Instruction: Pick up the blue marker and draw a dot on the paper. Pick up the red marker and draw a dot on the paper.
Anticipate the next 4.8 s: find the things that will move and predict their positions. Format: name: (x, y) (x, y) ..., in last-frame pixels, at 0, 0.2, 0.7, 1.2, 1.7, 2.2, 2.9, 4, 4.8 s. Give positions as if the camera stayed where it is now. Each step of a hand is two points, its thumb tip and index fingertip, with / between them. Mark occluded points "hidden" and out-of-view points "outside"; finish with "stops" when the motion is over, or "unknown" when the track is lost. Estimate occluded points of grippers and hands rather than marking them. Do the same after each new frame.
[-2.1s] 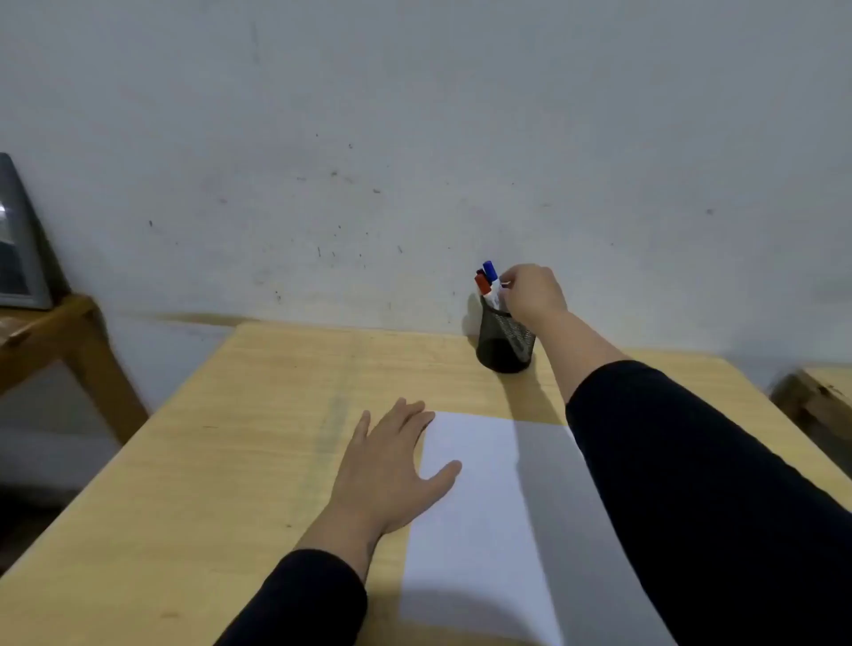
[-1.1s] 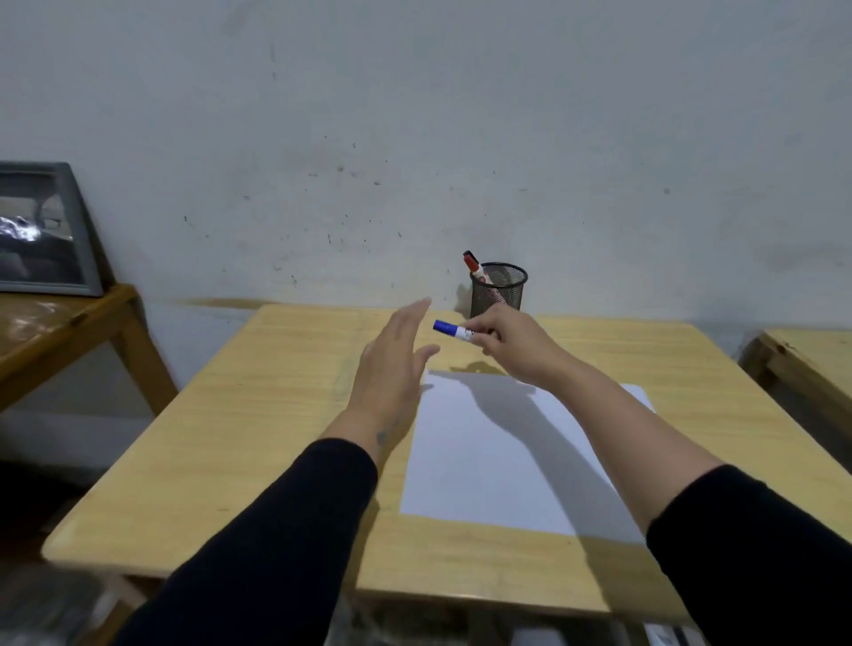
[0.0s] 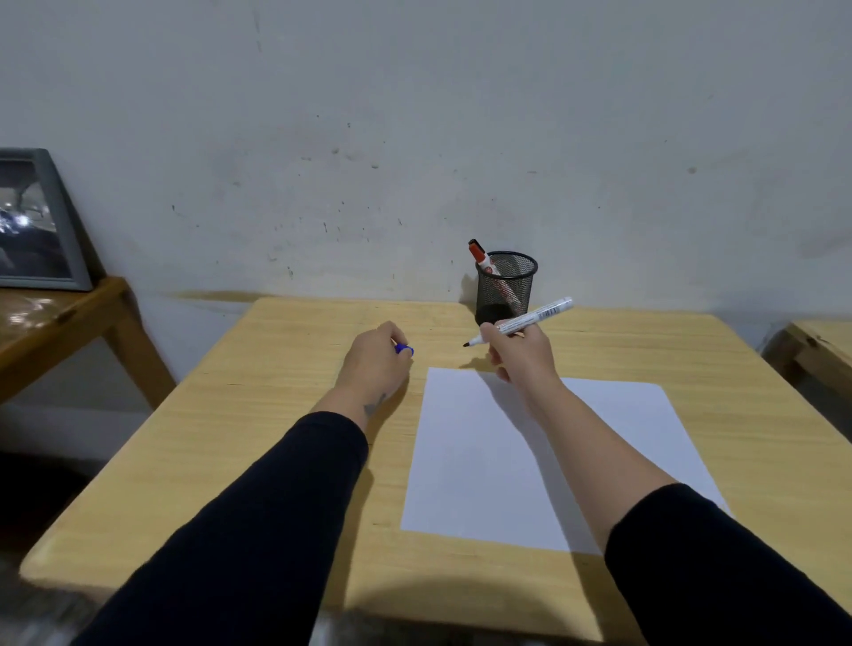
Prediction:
blue marker: (519, 322) (495, 320) (473, 329) (464, 333) (484, 323) (504, 296) (519, 293) (530, 208) (514, 276)
blue marker cap: (403, 349) (408, 356) (409, 361) (409, 361) (409, 361) (418, 310) (455, 298) (525, 171) (515, 237)
left hand: (403, 350)/(406, 349) (407, 362)/(417, 363) (430, 383)/(399, 347) (429, 383)/(398, 347) (422, 367)/(402, 328) (428, 315)/(425, 307) (459, 303)/(463, 292) (499, 288)/(452, 257) (521, 289)/(494, 261)
right hand: (485, 329)/(493, 330) (464, 330)/(468, 326) (439, 325)/(441, 340) (439, 338)/(447, 357) (439, 321)/(452, 335) (475, 302)/(467, 299) (488, 301)/(489, 290) (522, 210)/(522, 198) (502, 260)/(498, 255)

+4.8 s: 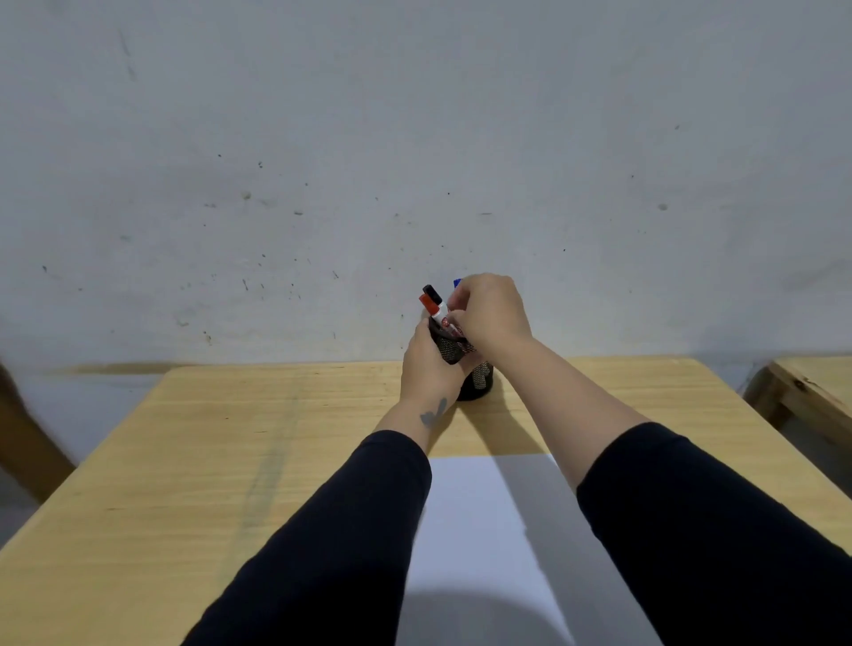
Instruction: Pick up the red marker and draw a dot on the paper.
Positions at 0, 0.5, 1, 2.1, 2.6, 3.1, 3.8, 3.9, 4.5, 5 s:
red marker: (446, 328) (444, 297) (442, 354) (463, 427) (435, 420) (426, 419) (444, 413) (451, 406) (478, 381) (488, 391)
red marker cap: (429, 304) (435, 265) (413, 339) (364, 446) (358, 473) (360, 475) (360, 475) (360, 475) (369, 390) (400, 403)
left hand: (483, 349)/(450, 315) (487, 350)/(446, 313) (408, 329)/(415, 315) (356, 431)/(371, 444) (380, 470)/(363, 455) (381, 485)/(336, 433) (380, 483)/(347, 420) (373, 471)/(368, 418) (358, 394)/(360, 376) (401, 397)/(408, 387)
right hand: (458, 316)/(454, 310) (441, 278)/(444, 284) (445, 357)/(429, 346) (439, 404)/(429, 434) (405, 416)/(397, 419) (394, 420)/(391, 449) (407, 407)/(405, 432) (405, 402)/(410, 422) (429, 381)/(440, 373) (435, 391)/(440, 374)

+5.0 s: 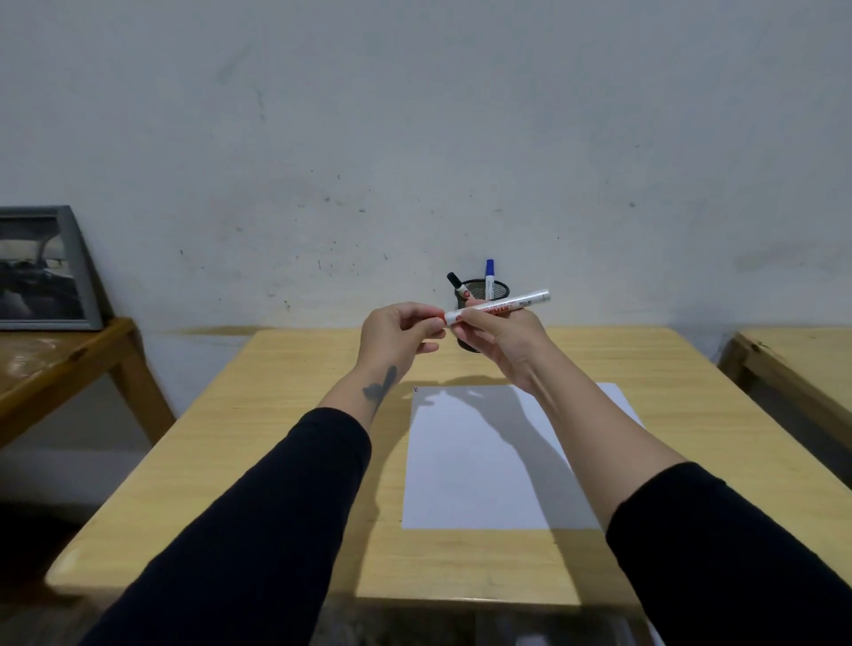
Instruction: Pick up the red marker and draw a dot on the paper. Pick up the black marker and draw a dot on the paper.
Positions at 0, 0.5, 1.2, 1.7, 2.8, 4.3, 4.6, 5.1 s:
red marker: (493, 308) (475, 308) (500, 238) (490, 288) (486, 298) stops
black marker: (467, 297) (467, 297) (467, 297) (467, 297) (476, 239) (475, 339) (467, 346) (454, 348)
red marker cap: (438, 318) (427, 315) (503, 204) (492, 268) stops
black marker cap: (454, 280) (454, 280) (454, 280) (454, 280) (473, 203) (401, 390) (405, 398) (405, 398)
left hand: (437, 322)/(442, 316) (425, 314)/(435, 310) (489, 304)/(454, 288) (495, 300)/(474, 294) (465, 263)/(439, 250) (395, 392)/(400, 391) (417, 400)/(395, 379) (418, 403)/(389, 373)
right hand: (460, 315)/(463, 306) (471, 314)/(527, 269) (499, 228)/(502, 224) (484, 294)/(492, 280) (474, 224)/(475, 214) (456, 334)/(452, 352) (439, 351)/(443, 355) (432, 354)/(431, 378)

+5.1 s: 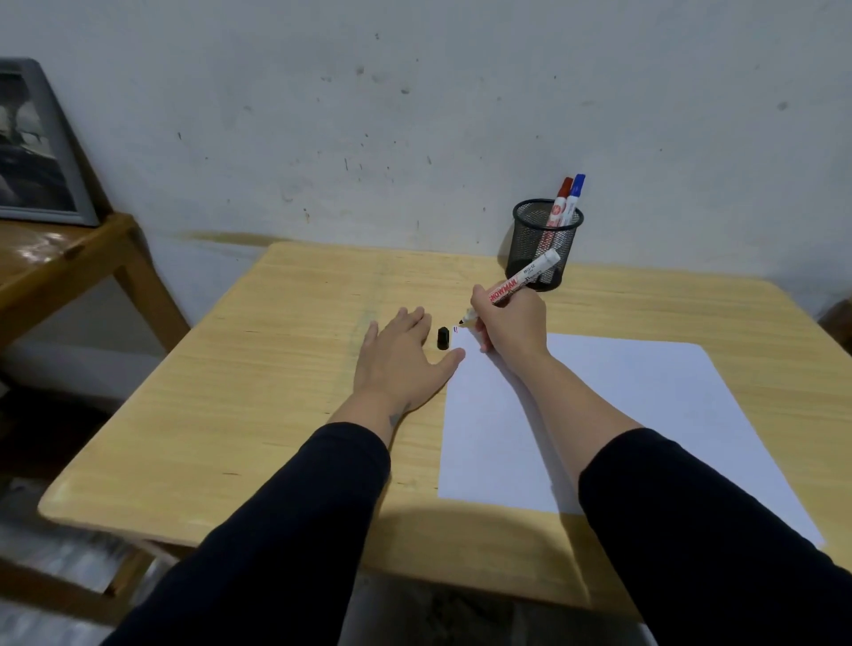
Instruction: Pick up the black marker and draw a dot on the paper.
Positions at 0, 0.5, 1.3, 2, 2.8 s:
black marker: (511, 285) (506, 286) (573, 272) (622, 246) (561, 246)
black marker cap: (443, 338) (443, 338) (458, 294) (530, 250) (527, 234)
left hand: (459, 346)/(425, 307) (459, 346)/(425, 307) (461, 295)/(458, 291) (531, 254)/(538, 242) (514, 231)/(532, 226)
right hand: (480, 290)/(476, 318) (476, 295)/(475, 322) (545, 264)/(543, 267) (586, 248)/(587, 229) (556, 249)/(551, 228)

